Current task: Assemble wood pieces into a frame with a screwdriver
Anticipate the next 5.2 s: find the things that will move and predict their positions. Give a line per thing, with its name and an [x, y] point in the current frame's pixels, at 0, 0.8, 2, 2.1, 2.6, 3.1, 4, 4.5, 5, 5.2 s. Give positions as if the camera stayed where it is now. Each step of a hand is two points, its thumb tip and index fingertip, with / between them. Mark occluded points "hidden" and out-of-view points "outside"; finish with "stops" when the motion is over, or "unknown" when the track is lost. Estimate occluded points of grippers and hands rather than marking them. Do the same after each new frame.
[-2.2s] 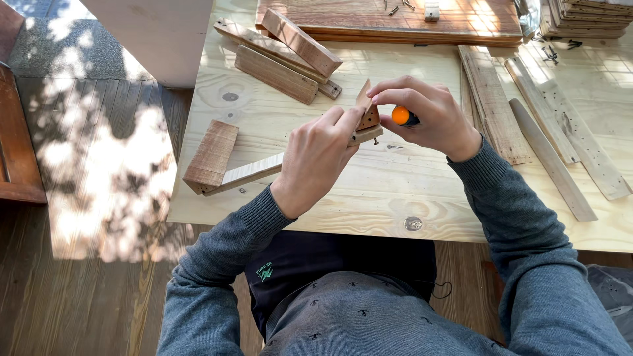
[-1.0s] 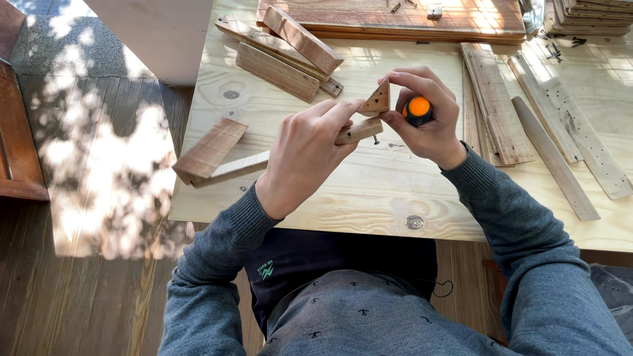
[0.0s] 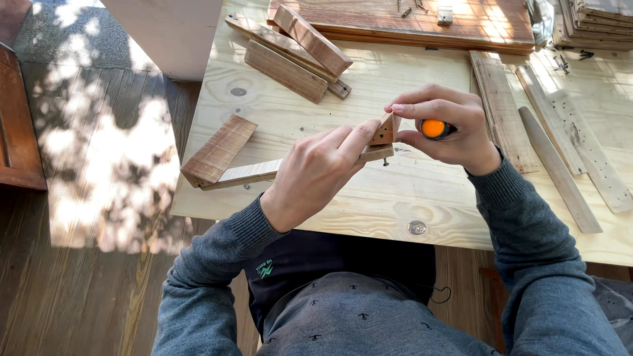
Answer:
orange and black screwdriver: [433, 128] [434, 114] [510, 124] [504, 145] [444, 122] [409, 61] [416, 71] [418, 74] stops
wooden slat with attached leg: [267, 171] [265, 152] [276, 80] [276, 81] [295, 124] [302, 143] [303, 169] stops
triangular wooden block: [384, 130] [384, 117] [383, 81] [382, 82] [406, 78] [407, 85] [409, 99] [411, 104] stops
left hand: [359, 152]/[374, 133] [378, 138]/[400, 83] [373, 67]/[400, 35] [376, 68]/[399, 31] [402, 104]/[420, 57] [398, 108]/[413, 61] [386, 125]/[404, 100] [386, 130]/[407, 106] [387, 130]/[411, 102] [389, 128]/[412, 100]
right hand: [388, 135]/[390, 110] [390, 124]/[394, 100] [540, 143]/[579, 144] [518, 177]/[551, 180] [445, 163]/[458, 118] [375, 104]/[387, 78] [368, 112]/[380, 89] [367, 113]/[385, 88] stops

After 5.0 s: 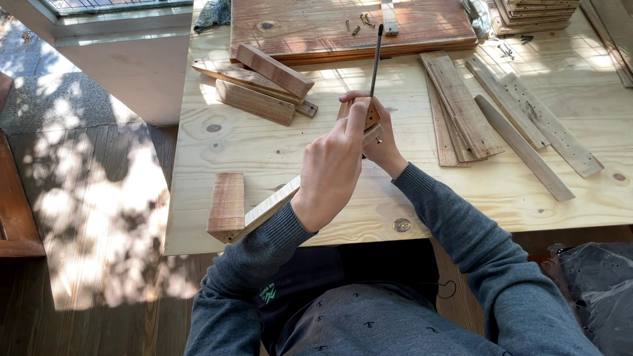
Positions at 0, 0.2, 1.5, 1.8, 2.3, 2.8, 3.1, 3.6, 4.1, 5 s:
orange and black screwdriver: [373, 87] [373, 89] [396, 114] [416, 152] [426, 161] [420, 157] [423, 158] [425, 154] [443, 159] [450, 183]
wooden slat with attached leg: [281, 198] [279, 195] [240, 126] [236, 126] [236, 127] [240, 127] [241, 130] [246, 127] [237, 144] [252, 175]
triangular wooden block: [370, 115] [370, 119] [347, 96] [344, 99] [343, 100] [343, 102] [342, 102] [343, 103] [345, 112] [364, 89]
left hand: [349, 142]/[363, 114] [351, 140]/[364, 112] [343, 82]/[365, 57] [335, 83]/[361, 59] [348, 85]/[359, 55] [347, 86]/[358, 59] [348, 84]/[358, 57] [353, 83]/[358, 53] [352, 95]/[368, 54] [330, 124]/[371, 80]
right hand: [337, 125]/[345, 100] [337, 127]/[344, 102] [382, 130]/[390, 114] [401, 162]/[400, 136] [427, 183]/[437, 156] [427, 177]/[430, 164] [429, 176]/[433, 164] [432, 172]/[429, 163] [451, 178]/[453, 166] [456, 202]/[463, 191]

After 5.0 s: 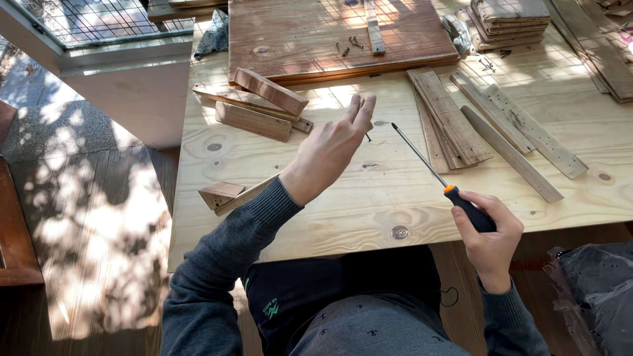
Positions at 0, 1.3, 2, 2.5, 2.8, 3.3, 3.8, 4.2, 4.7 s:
orange and black screwdriver: [448, 188] [357, 130] [357, 131] [401, 169] stops
wooden slat with attached leg: [259, 189] [267, 201] [262, 199] [236, 149] [244, 175] [256, 178] [254, 178] [239, 168] [253, 170]
triangular wooden block: [362, 104] [345, 150] [342, 150] [337, 111] [349, 87] [356, 124] [352, 133] [351, 125] [340, 134]
left hand: [331, 137]/[368, 95] [343, 172]/[375, 142] [338, 173]/[376, 140] [342, 113]/[350, 86] [341, 111]/[329, 97] [346, 148]/[332, 145] [337, 151]/[329, 152] [351, 145]/[344, 116] [339, 160]/[349, 124]
right hand: [456, 206]/[461, 195] [359, 154]/[348, 144] [361, 153]/[348, 145] [339, 118]/[335, 111] [341, 110]/[332, 90] [360, 137]/[342, 127] [345, 145]/[341, 135] [346, 148]/[341, 137] [340, 145]/[329, 137]

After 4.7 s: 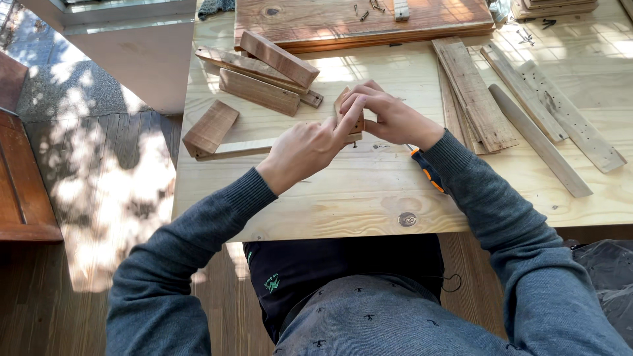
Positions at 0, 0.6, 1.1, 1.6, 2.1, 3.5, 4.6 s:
orange and black screwdriver: [415, 152] [415, 152] [412, 152] [403, 144] [390, 156] [373, 137] [357, 122]
wooden slat with attached leg: [255, 146] [223, 128] [189, 126] [210, 136] [188, 167] [175, 181] [174, 170]
triangular wooden block: [350, 111] [359, 91] [332, 84] [330, 51] [306, 51] [263, 46] [252, 30]
left hand: [348, 140]/[361, 101] [358, 114]/[369, 75] [333, 79]/[338, 36] [330, 71]/[324, 23] [307, 77]/[295, 23] [276, 66]/[244, 13] [269, 54]/outside
right hand: [349, 124]/[338, 114] [350, 112]/[357, 101] [405, 181]/[431, 155] [408, 164]/[411, 151] [398, 172]/[398, 154] [383, 150]/[386, 133] [379, 130]/[357, 137]

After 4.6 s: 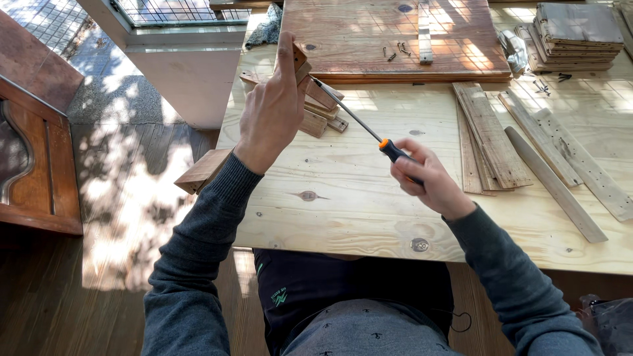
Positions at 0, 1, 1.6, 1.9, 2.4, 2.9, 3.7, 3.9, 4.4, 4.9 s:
orange and black screwdriver: [382, 142] [380, 158] [377, 156] [380, 157] [378, 156] stops
wooden slat with attached leg: [215, 170] [215, 169] [214, 169] [220, 167] [219, 166] [217, 164] [212, 155] [215, 158] [216, 156] [214, 166]
triangular wooden block: [299, 59] [298, 73] [299, 76] [305, 73] [303, 71] [301, 67] stops
left hand: [310, 80]/[284, 33] [307, 90]/[284, 45] [309, 94]/[286, 50] [313, 93]/[291, 47] [314, 91]/[291, 44] [308, 89]/[293, 45] [310, 91]/[289, 41] [307, 89]/[286, 39] [309, 95]/[294, 46] [305, 94]/[287, 46]
right hand: [400, 154]/[379, 159] [391, 173]/[392, 167] [390, 185]/[374, 177] [392, 169]/[375, 170] [389, 171]/[373, 182] [387, 179]/[377, 174] [396, 168]/[377, 182] [385, 164]/[386, 153] stops

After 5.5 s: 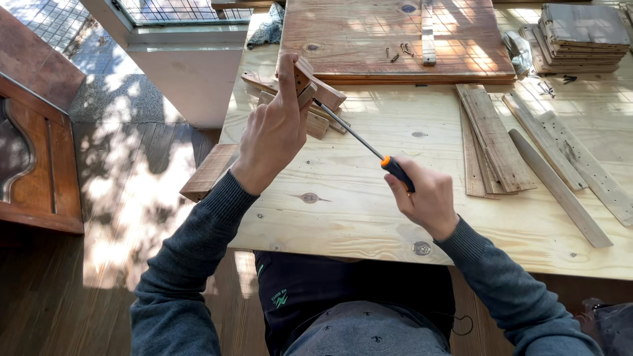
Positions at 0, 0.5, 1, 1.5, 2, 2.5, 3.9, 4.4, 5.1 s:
orange and black screwdriver: [384, 159] [384, 155] [372, 161] [378, 152] [378, 161] [378, 161] [400, 134] [367, 121] [407, 170]
wooden slat with attached leg: [218, 172] [211, 176] [207, 173] [213, 178] [207, 176] [214, 170] [285, 139] [256, 142] [316, 133]
triangular wooden block: [302, 75] [298, 77] [294, 73] [300, 65] [296, 73] [298, 72] [281, 74] [238, 70] [293, 119]
left hand: [307, 101]/[282, 52] [305, 101]/[285, 51] [298, 100]/[277, 47] [305, 94]/[282, 46] [298, 102]/[276, 45] [299, 105]/[277, 52] [269, 93]/[268, 79] [246, 72]/[257, 79] [315, 160]/[320, 145]
right hand: [389, 173]/[394, 158] [392, 180]/[393, 161] [390, 168]/[385, 193] [379, 174]/[393, 160] [395, 172]/[396, 194] [385, 182]/[393, 192] [408, 148]/[409, 146] [378, 133]/[384, 116] [414, 173]/[428, 163]

